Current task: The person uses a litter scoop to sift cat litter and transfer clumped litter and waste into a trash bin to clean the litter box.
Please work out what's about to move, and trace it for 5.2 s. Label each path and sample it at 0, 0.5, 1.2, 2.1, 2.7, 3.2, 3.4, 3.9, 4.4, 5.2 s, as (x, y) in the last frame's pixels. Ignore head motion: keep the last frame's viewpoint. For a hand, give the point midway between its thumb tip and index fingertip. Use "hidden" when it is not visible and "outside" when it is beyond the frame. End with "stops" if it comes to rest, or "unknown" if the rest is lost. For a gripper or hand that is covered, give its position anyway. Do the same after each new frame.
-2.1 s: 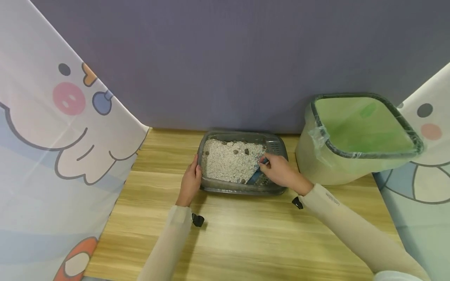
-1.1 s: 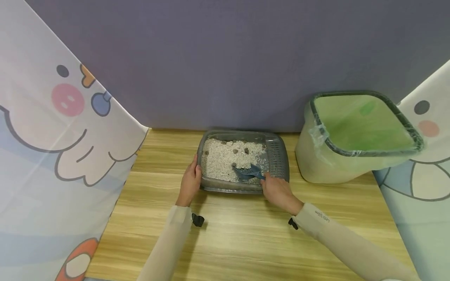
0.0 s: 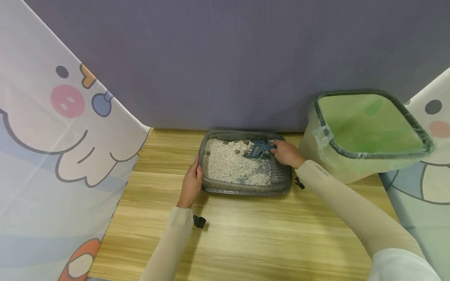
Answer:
blue slotted litter scoop: (258, 149) (246, 151) (237, 148) (246, 140) (247, 146) (252, 136) (255, 130) (319, 101) (377, 115) (303, 125)
right hand: (273, 148) (257, 152) (257, 156) (269, 150) (270, 152) (278, 147) (285, 143) (363, 119) (426, 130) (343, 147)

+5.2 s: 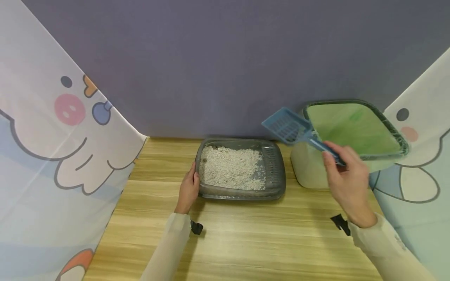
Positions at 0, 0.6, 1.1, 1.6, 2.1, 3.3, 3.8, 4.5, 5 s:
blue slotted litter scoop: (294, 129) (244, 160) (236, 155) (232, 153) (225, 151) (224, 158) (233, 150) (239, 149) (244, 148)
right hand: (329, 148) (258, 158) (251, 154) (248, 151) (238, 151) (242, 158) (256, 159) (264, 159) (268, 156)

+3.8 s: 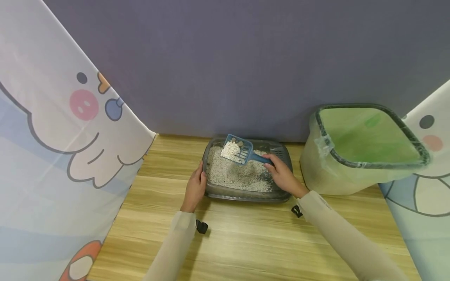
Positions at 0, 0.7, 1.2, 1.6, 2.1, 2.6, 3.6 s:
blue slotted litter scoop: (241, 151) (247, 150) (252, 149) (253, 149) (273, 132) (357, 112) (362, 114)
right hand: (264, 162) (272, 161) (277, 159) (279, 158) (308, 146) (399, 133) (399, 144)

